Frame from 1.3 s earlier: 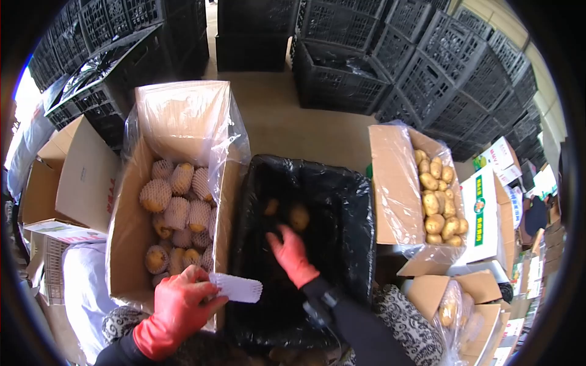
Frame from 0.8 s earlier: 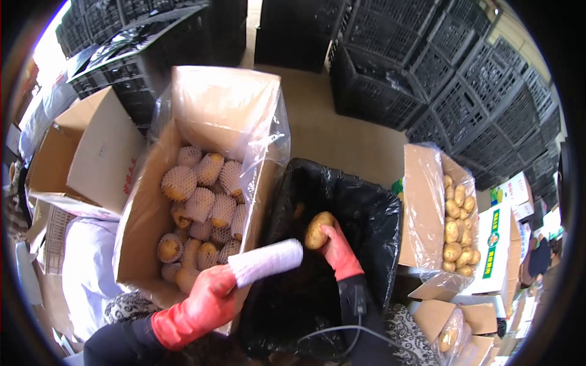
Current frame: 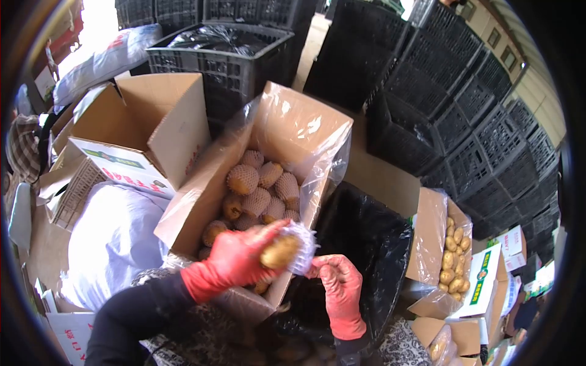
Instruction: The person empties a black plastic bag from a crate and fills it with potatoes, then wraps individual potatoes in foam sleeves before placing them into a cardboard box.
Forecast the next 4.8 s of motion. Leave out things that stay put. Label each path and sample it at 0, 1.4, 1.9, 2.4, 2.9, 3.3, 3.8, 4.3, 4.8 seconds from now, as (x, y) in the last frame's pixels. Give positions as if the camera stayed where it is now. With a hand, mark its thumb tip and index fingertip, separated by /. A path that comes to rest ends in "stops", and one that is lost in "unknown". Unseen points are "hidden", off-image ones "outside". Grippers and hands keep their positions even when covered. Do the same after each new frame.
black plastic liner bag: (357, 247) (357, 247) (354, 272) (355, 279) (346, 297) (365, 291) (320, 250) (327, 241) (331, 248)
black plastic crate: (348, 265) (348, 265) (348, 265) (348, 265) (348, 265) (348, 265) (348, 265) (368, 292) (375, 301)
left hand: (281, 266)/(288, 222) (272, 304)/(293, 282) (277, 339)/(290, 320) (280, 321)/(284, 314) outside (376, 362)/(412, 308) (264, 280)/(277, 268) (292, 250)/(305, 234) (300, 302)/(303, 287)
right hand: (323, 267)/(317, 266) (462, 262)/(464, 258) (325, 338)/(327, 335) outside (388, 354)/(389, 349) (449, 304)/(449, 292) (304, 340)/(319, 330) (352, 343)/(364, 336) (367, 348)/(380, 343)

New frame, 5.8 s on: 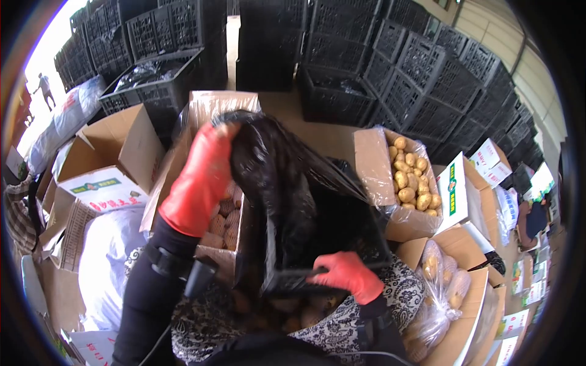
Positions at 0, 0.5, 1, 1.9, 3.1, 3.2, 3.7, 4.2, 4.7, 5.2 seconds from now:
black plastic liner bag: (279, 178) (287, 150) (327, 142) (377, 122) (358, 212) (388, 220) (512, 249) (500, 253) stops
black plastic crate: (325, 233) (315, 240) (315, 240) (315, 240) (315, 240) (315, 237) (314, 224) (310, 224) (317, 237) (460, 298)
left hand: (236, 122)/(250, 119) (240, 74)/(259, 69) (198, 141)/(168, 100) outside (403, 234)/(400, 214) (417, 263)/(410, 225) (257, 231)/(255, 211) (262, 244)/(253, 214) (253, 282)/(252, 271) (382, 350)/(392, 311)
right hand: (310, 281)/(319, 272) (294, 227)/(297, 221) (455, 122)/(436, 110) (553, 194)/(544, 176) (426, 294)/(416, 273) (479, 249)/(474, 229) (518, 264)/(520, 270) (316, 290)/(320, 274) (313, 231)/(322, 222) (456, 336)/(505, 304)

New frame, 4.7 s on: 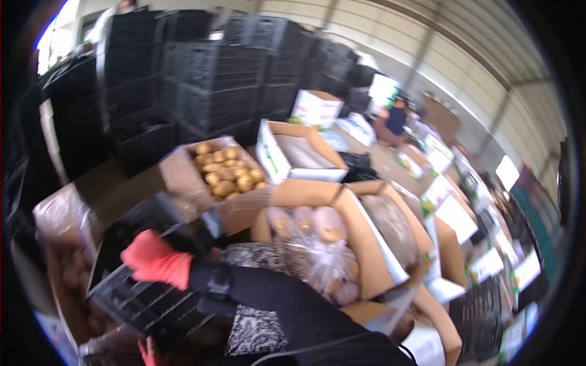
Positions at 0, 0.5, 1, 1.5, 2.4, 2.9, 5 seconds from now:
black plastic crate: (156, 274) (283, 277) (514, 247) hidden hidden hidden hidden
plastic-lined cardboard box of sleeved potatoes: (73, 270) (73, 270) (73, 270) (73, 270) (73, 282) (78, 255) (90, 273)
black plastic crate: (142, 139) (142, 139) (142, 139) (142, 139) (142, 139) (142, 139) (136, 187)
knotted black plastic bag: (141, 127) (141, 127) (141, 127) (141, 127) (141, 127) (141, 127) (133, 164)
left hand: (149, 339)/(146, 331) (202, 337)/(194, 301) (190, 339)/(199, 303) (111, 309)/(114, 286) (92, 355)/(84, 340) (83, 240)/(81, 215) (108, 259)/(109, 254)
right hand: (137, 273)/(138, 262) (193, 305)/(189, 255) unknown

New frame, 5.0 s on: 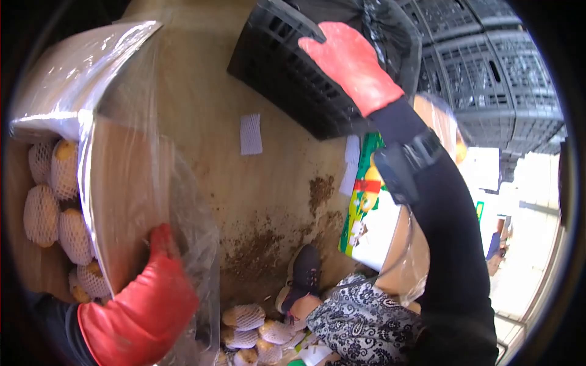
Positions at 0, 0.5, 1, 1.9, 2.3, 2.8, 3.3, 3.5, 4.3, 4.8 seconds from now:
plastic-lined cardboard box of sleeved potatoes: (92, 197) (90, 251) (76, 248) stops
black plastic crate: (325, 64) (349, 83) (329, 226) (285, 258) stops
knotted black plastic bag: (371, 32) (433, 121) outside outside hidden outside hidden hidden outside outside
left hand: (165, 276)/(166, 246) (167, 270)/(163, 268) (204, 328)/(210, 315) outside outside outside outside outside/(250, 356) outside (284, 355)/(280, 354)
right hand: (306, 38)/(319, 29) (298, 179)/(327, 177) (255, 334)/(273, 328) (330, 323)/(337, 318) outside outside outside outside outside outside

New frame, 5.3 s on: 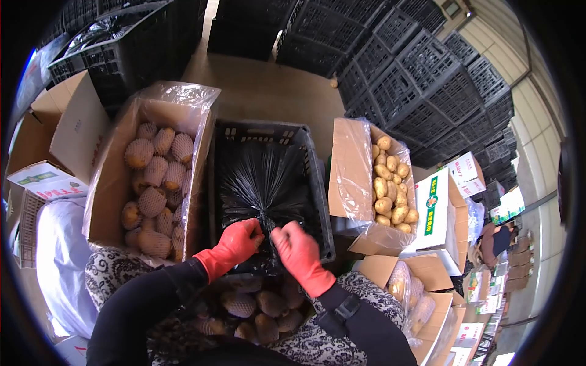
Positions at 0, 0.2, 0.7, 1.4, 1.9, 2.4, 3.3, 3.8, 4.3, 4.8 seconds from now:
knotted black plastic bag: (264, 201) (264, 203) (262, 201) (257, 201) (260, 206) (264, 204) (269, 236) (270, 255) (251, 289) (246, 280)
left hand: (262, 239)/(258, 237) (264, 241)/(259, 237) (264, 211)/(262, 203) (260, 204)/(264, 205) (267, 193)/(268, 188) (271, 186)/(265, 188) (237, 146)/(240, 140) (229, 284)/(227, 282) outside/(218, 360) (238, 355)/(244, 349)
right hand: (275, 231)/(285, 236) (278, 210)/(282, 205) (260, 222)/(268, 214) (277, 200)/(269, 181) (274, 211)/(273, 209) (280, 207)/(274, 208) (306, 332)/(311, 324) (293, 328)/(298, 324) (275, 364)/(279, 361) (238, 243)/(229, 244)

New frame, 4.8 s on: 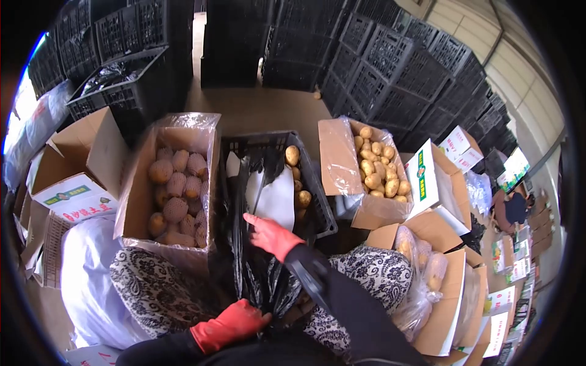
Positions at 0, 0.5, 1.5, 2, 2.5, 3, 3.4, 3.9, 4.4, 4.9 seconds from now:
knotted black plastic bag: (263, 261) (274, 261) (277, 247) (267, 247) stops
white paper sheet: (270, 194) (270, 194) (259, 197) (431, 172) (429, 294) (426, 285) stops
left hand: (260, 322)/(265, 316) (247, 333)/(263, 322) (256, 256)/(264, 242) (224, 249)/(223, 250) (229, 270)/(237, 261) (248, 259)/(259, 247) (233, 292)/(237, 286) (260, 192)/(259, 178) (260, 191)/(253, 180) (261, 195)/(255, 171)
right hand: (249, 216)/(243, 222) (274, 315)/(269, 306) (273, 196)/(271, 190) (476, 173)/(464, 169) (446, 296)/(467, 284) (412, 247)/(423, 228) (267, 189)/(277, 181) (260, 183)/(274, 174) (269, 190)/(276, 187) (265, 178)/(267, 175)

